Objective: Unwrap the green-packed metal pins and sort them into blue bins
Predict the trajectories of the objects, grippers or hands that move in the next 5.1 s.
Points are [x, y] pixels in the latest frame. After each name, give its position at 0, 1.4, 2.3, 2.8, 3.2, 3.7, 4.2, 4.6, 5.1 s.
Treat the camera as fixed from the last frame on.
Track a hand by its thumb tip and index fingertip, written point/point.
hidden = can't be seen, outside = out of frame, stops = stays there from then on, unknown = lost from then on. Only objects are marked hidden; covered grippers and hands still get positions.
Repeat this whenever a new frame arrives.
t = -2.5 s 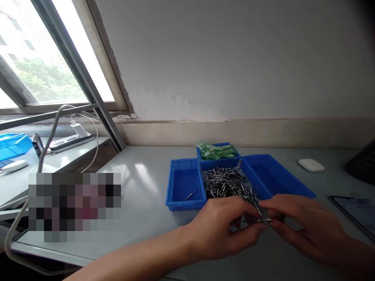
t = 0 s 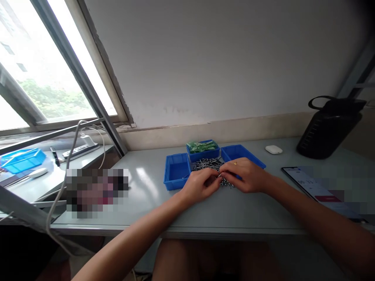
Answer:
small metal pin: [220, 176] [216, 187] [214, 184] [215, 182] [213, 184] [213, 182] [213, 184] [221, 185] [220, 183]
left hand: [220, 180]/[219, 179] [217, 192]/[216, 192] [214, 187]/[213, 186] [214, 190]/[213, 190] [214, 186]/[214, 186] [214, 186]/[214, 186] [214, 188]/[215, 188] [220, 190]/[221, 188] [219, 187]/[221, 184]
right hand: [224, 176]/[221, 178] [220, 190]/[218, 190] [218, 194]/[222, 193] [218, 188]/[214, 180] [219, 186]/[218, 185] [221, 186]/[221, 187] [222, 189]/[220, 190] [222, 189]/[223, 195] [223, 186]/[220, 189]

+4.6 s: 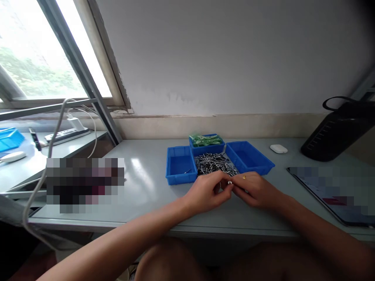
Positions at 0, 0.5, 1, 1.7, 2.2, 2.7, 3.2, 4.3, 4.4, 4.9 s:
left hand: [230, 189]/[230, 186] [229, 185]/[231, 182] [229, 187]/[230, 184] [227, 190]/[227, 188] [228, 185]/[228, 182] [228, 185]/[229, 182] [224, 184]/[224, 182] [225, 188]/[225, 188] stops
right hand: [231, 187]/[231, 193] [232, 184]/[228, 187] [231, 185]/[230, 189] [232, 183]/[227, 180] [233, 182]/[229, 182] [232, 183]/[225, 180] [232, 182]/[227, 176] [232, 185]/[230, 188] [231, 185]/[230, 188] [232, 187]/[231, 184]

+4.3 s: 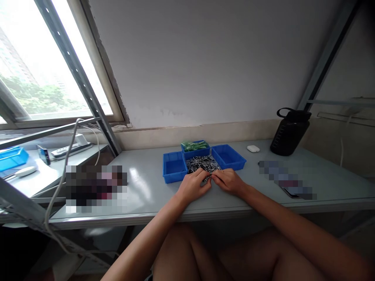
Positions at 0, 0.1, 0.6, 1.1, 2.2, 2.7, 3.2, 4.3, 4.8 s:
small metal pin: [210, 176] [210, 175] [210, 176] [211, 180] stops
left hand: [208, 180]/[209, 180] [208, 180]/[209, 180] [209, 180]/[209, 179] [212, 184]/[211, 182] [213, 183]/[212, 183] [214, 181]/[212, 184] [216, 185]/[216, 186] [214, 182]/[216, 181] [214, 183]/[215, 181]
right hand: [213, 177]/[213, 180] [213, 177]/[213, 180] [213, 178]/[213, 177] [217, 184]/[214, 184] [217, 188]/[214, 188] [219, 181]/[215, 181] [218, 186]/[215, 187] [221, 181]/[222, 188] [220, 183]/[218, 188]

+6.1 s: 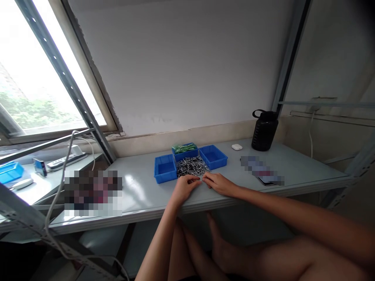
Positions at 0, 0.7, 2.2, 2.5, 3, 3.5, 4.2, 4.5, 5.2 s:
small metal pin: hidden hidden hidden hidden [194, 173] [200, 175] stops
left hand: [200, 181]/[201, 180] [167, 165]/[166, 163] [190, 177]/[193, 178] [187, 175]/[191, 174] [194, 176]/[199, 173] [197, 177]/[202, 176] stops
right hand: [203, 178]/[204, 183] [204, 181]/[201, 181] [206, 187]/[200, 186] [206, 187]/[201, 188] [204, 177]/[202, 175] [206, 177]/[206, 181] [205, 181]/[204, 183] [205, 181]/[203, 184] [205, 181]/[201, 176]

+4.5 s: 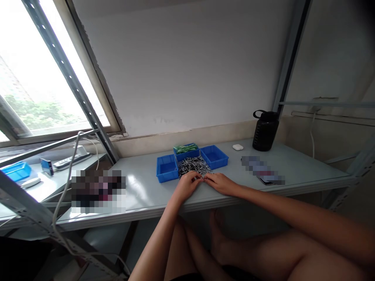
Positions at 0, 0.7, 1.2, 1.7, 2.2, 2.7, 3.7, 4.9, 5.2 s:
left hand: [202, 180]/[203, 179] [200, 178]/[202, 177] [201, 179]/[203, 179] [199, 180]/[200, 180] [199, 182]/[202, 181] [200, 180]/[202, 178] [201, 179]/[204, 179] [202, 181]/[205, 181] [199, 189]/[203, 183]
right hand: [206, 180]/[204, 183] [206, 180]/[202, 175] [205, 180]/[205, 184] [205, 182]/[202, 180] [206, 180]/[204, 183] [205, 182]/[206, 187] [206, 180]/[203, 180] [207, 183]/[206, 186] [209, 187]/[206, 187]

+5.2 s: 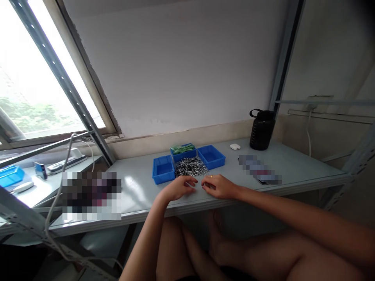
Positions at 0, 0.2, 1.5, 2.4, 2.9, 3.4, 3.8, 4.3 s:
small metal pin: hidden hidden hidden [189, 177] [197, 183] [200, 183] stops
left hand: [196, 191]/[200, 185] [195, 204]/[201, 191] [189, 181]/[191, 178] [188, 181]/[191, 179] [193, 183]/[197, 183] [198, 184]/[201, 184] [199, 184]/[202, 184] [201, 185]/[203, 184]
right hand: [206, 189]/[203, 189] [209, 187]/[208, 183] [206, 187]/[205, 189] [206, 189]/[205, 190] [204, 186]/[202, 183] [203, 186]/[205, 187] stops

